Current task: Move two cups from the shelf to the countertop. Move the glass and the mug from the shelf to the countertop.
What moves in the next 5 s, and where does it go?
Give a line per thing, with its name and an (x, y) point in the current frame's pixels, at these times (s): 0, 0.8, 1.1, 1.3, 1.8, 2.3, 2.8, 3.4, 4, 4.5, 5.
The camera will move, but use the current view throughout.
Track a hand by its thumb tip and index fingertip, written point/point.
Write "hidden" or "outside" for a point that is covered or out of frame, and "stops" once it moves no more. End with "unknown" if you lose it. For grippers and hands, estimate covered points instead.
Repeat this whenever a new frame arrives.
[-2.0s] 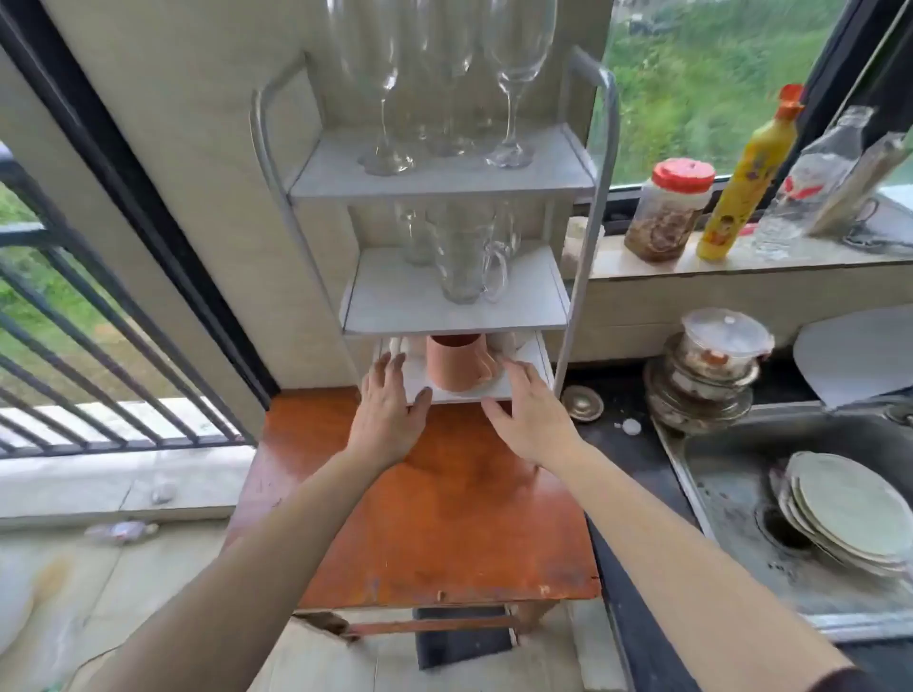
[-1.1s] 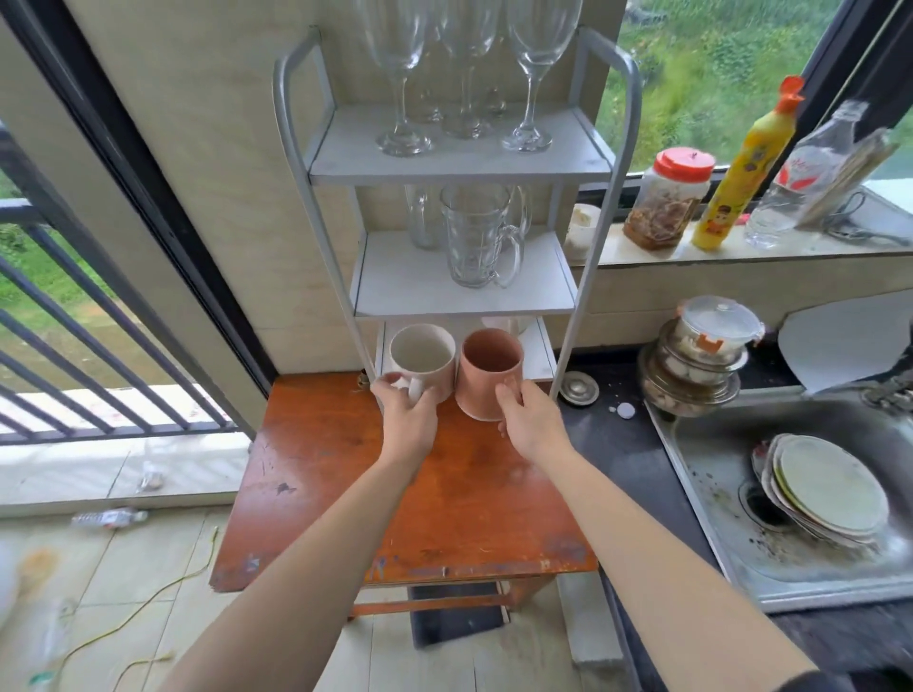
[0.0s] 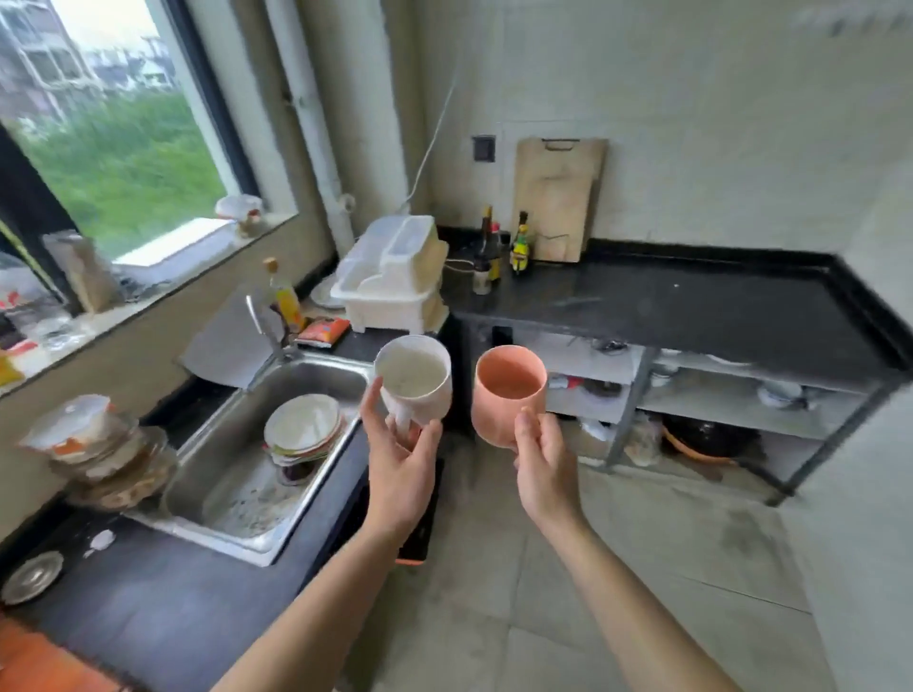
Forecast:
pink ceramic mug: (509, 394) (848, 296) (885, 231) (898, 220) (898, 203) (846, 259) (830, 252) (848, 226) (848, 226) hidden hidden
plain white ceramic mug: (414, 381) (790, 252) (828, 192) (847, 186) (868, 174) (818, 227) (810, 231) (837, 199) (837, 199) hidden hidden
left hand: (434, 418)/(390, 375) (760, 308)/(773, 280) (798, 246)/(809, 223) (818, 228)/(823, 215) (834, 216)/(842, 200) (800, 264)/(805, 250) (794, 268)/(796, 255) (798, 219)/(788, 211) (734, 100)/(721, 75) (620, 176)/(592, 149) (461, 323)/(386, 309)
right hand: (524, 411)/(515, 424) (856, 314)/(834, 335) (897, 244)/(876, 259) (912, 230)/(889, 248) (900, 213)/(884, 216) (850, 263)/(835, 273) (833, 262)/(821, 269) (851, 221)/(862, 221) (771, 94)/(784, 64) (625, 143)/(621, 100) (454, 276)/(419, 211)

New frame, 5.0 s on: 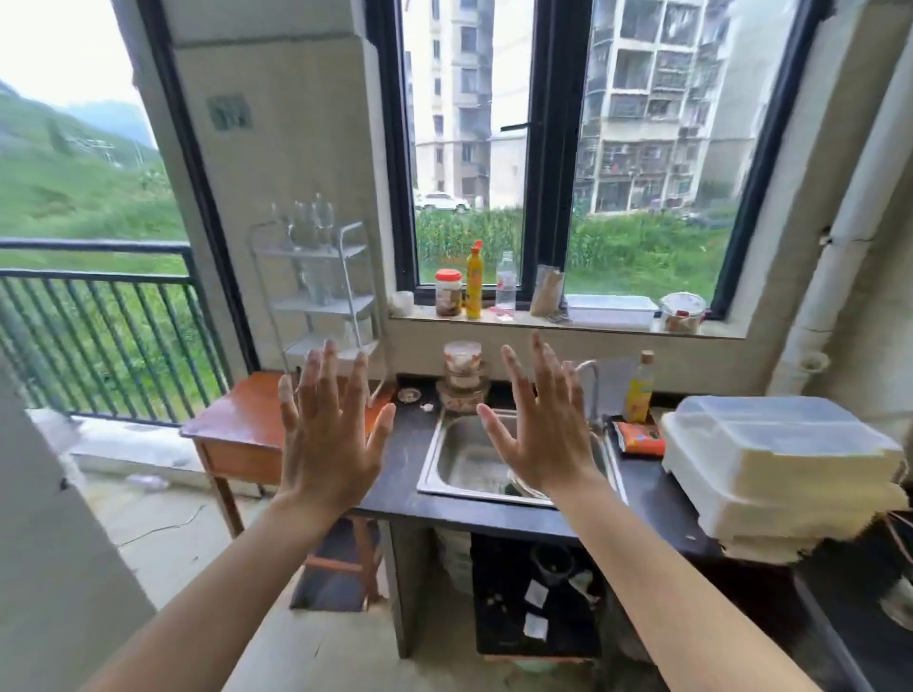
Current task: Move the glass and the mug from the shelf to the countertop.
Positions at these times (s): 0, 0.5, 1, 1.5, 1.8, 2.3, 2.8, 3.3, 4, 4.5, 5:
wide white printed mug: hidden (352, 334) (352, 334) (352, 334) (352, 334) (341, 338) (343, 338) (325, 345) (403, 368) (594, 610) outside
grid-patterned glass mug: hidden (319, 288) (319, 288) (319, 288) (319, 288) (319, 288) (319, 281) (285, 305) (366, 341) (536, 497) outside
left hand: (388, 408)/(357, 357) (328, 328)/(304, 302) (313, 309)/(296, 287) (307, 314)/(302, 297) (309, 326)/(308, 309) (309, 306)/(310, 303) (320, 280)/(327, 288) (282, 311)/(281, 319) (356, 339)/(347, 363) (526, 489)/(503, 520) outside
right hand: (483, 408)/(509, 347) (385, 333)/(401, 294) (353, 324)/(362, 300) (324, 340)/(338, 327) (326, 341)/(344, 332) (339, 345)/(342, 345) (331, 344)/(332, 345) (324, 350)/(312, 363) (392, 378)/(377, 388) (554, 632)/(519, 626) outside

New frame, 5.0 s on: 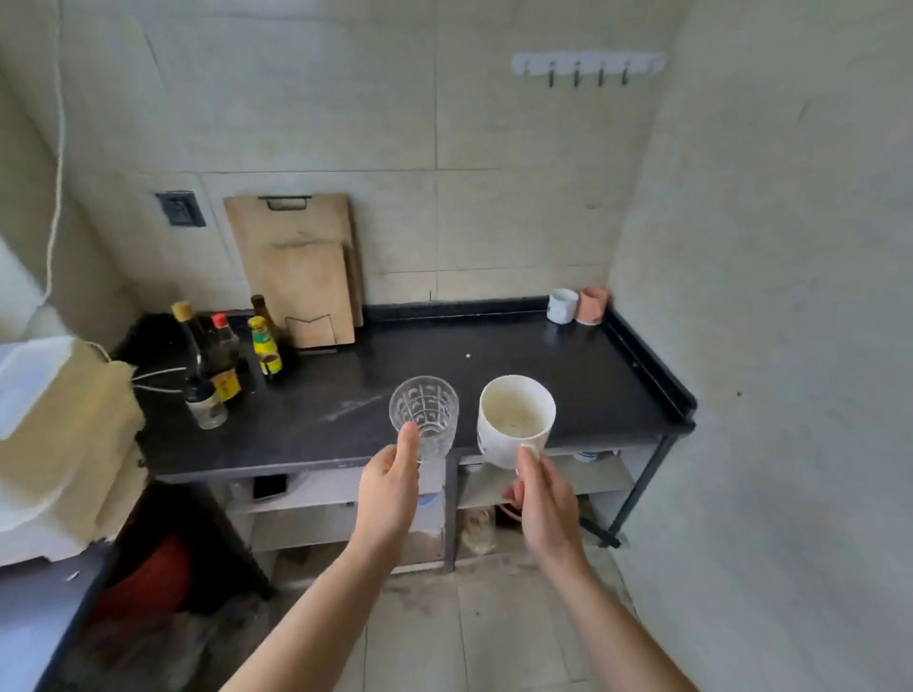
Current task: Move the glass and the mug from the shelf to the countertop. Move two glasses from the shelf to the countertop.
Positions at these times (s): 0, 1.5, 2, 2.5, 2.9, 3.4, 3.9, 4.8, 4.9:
wide white printed mug: (515, 419) (543, 303) stops
grid-patterned glass mug: (424, 415) (510, 312) stops
left hand: (409, 419)/(413, 466) (512, 303)/(520, 319) (511, 300)/(519, 317) (516, 291)/(521, 311) (509, 238)/(488, 235) (430, 219)/(396, 196) (213, 345)/(105, 314) unknown
right hand: (528, 447)/(524, 489) (551, 309)/(550, 320) (545, 308)/(541, 320) (543, 305)/(538, 317) (554, 249)/(559, 247) (474, 198)/(478, 170) (277, 286)/(256, 219) unknown

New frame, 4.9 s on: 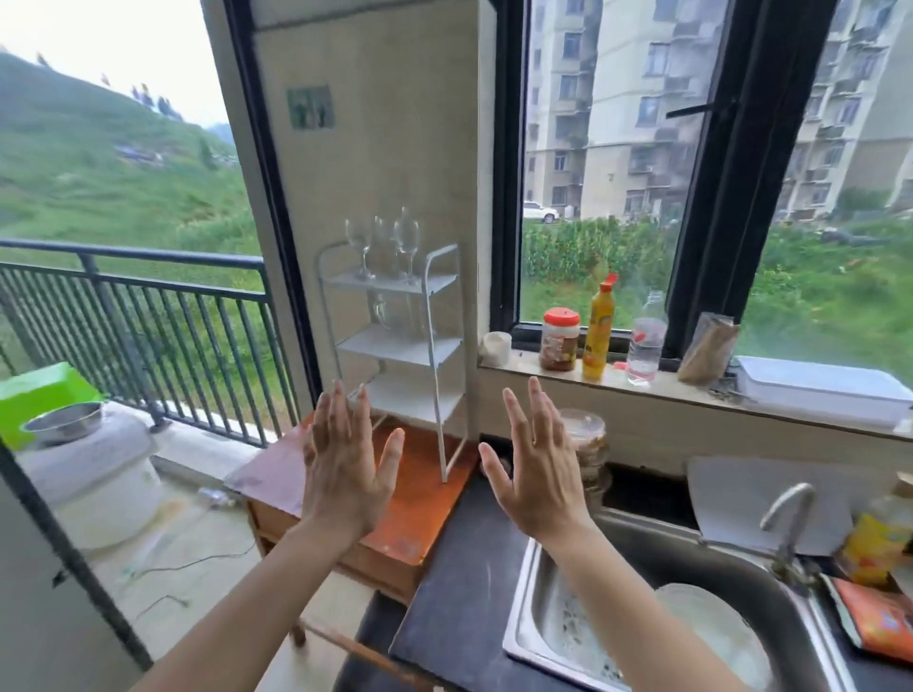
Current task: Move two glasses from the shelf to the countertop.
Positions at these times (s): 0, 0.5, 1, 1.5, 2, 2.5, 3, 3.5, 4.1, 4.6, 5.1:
ribbed clear glass mug: hidden (380, 318) (380, 318) (380, 318) (363, 330) (434, 437) outside hidden hidden hidden hidden
flared clear glass mug: hidden (412, 319) (412, 319) (407, 320) (385, 328) (479, 487) outside hidden hidden hidden hidden
left hand: (394, 428)/(359, 384) (366, 345)/(344, 322) (371, 314)/(359, 303) (379, 302)/(375, 303) (347, 326)/(345, 329) (410, 433)/(410, 419) outside unknown
right hand: (483, 449)/(508, 390) (402, 354)/(410, 326) (398, 320)/(422, 310) (411, 308)/(405, 317) (384, 326)/(369, 341) (463, 498)/(435, 506) outside unknown

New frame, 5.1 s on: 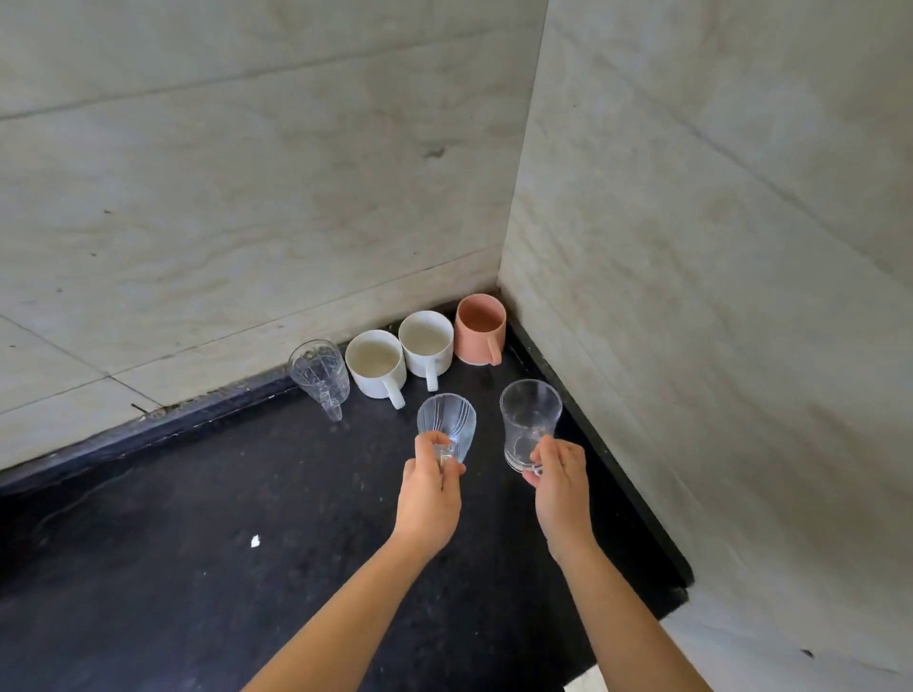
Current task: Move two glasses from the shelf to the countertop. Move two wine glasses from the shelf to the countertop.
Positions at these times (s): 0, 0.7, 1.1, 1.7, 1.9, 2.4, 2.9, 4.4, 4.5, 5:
ribbed clear glass mug: (447, 427) (464, 376) stops
flared clear glass mug: (529, 422) (522, 366) stops
left hand: (447, 459)/(448, 445) (475, 400)/(471, 388) (464, 391)/(455, 372) outside unknown
right hand: (543, 441)/(531, 450) (535, 391)/(529, 397) (554, 372)/(543, 382) (97, 502)/(93, 372) unknown

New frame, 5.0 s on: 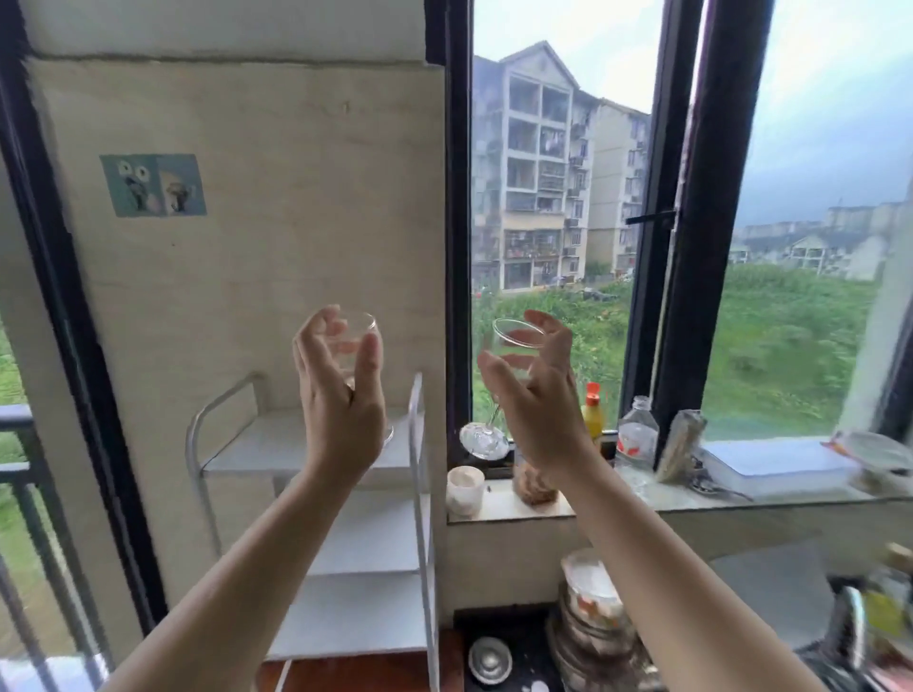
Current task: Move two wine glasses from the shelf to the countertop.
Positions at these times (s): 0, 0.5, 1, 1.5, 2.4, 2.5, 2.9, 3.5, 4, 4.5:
clear wine glass: (357, 371) outside hidden hidden hidden hidden hidden hidden hidden hidden
clear wine glass: (508, 382) outside hidden hidden hidden hidden hidden hidden hidden hidden
left hand: (368, 338)/(344, 315) outside unknown
right hand: (484, 354)/(519, 316) outside unknown

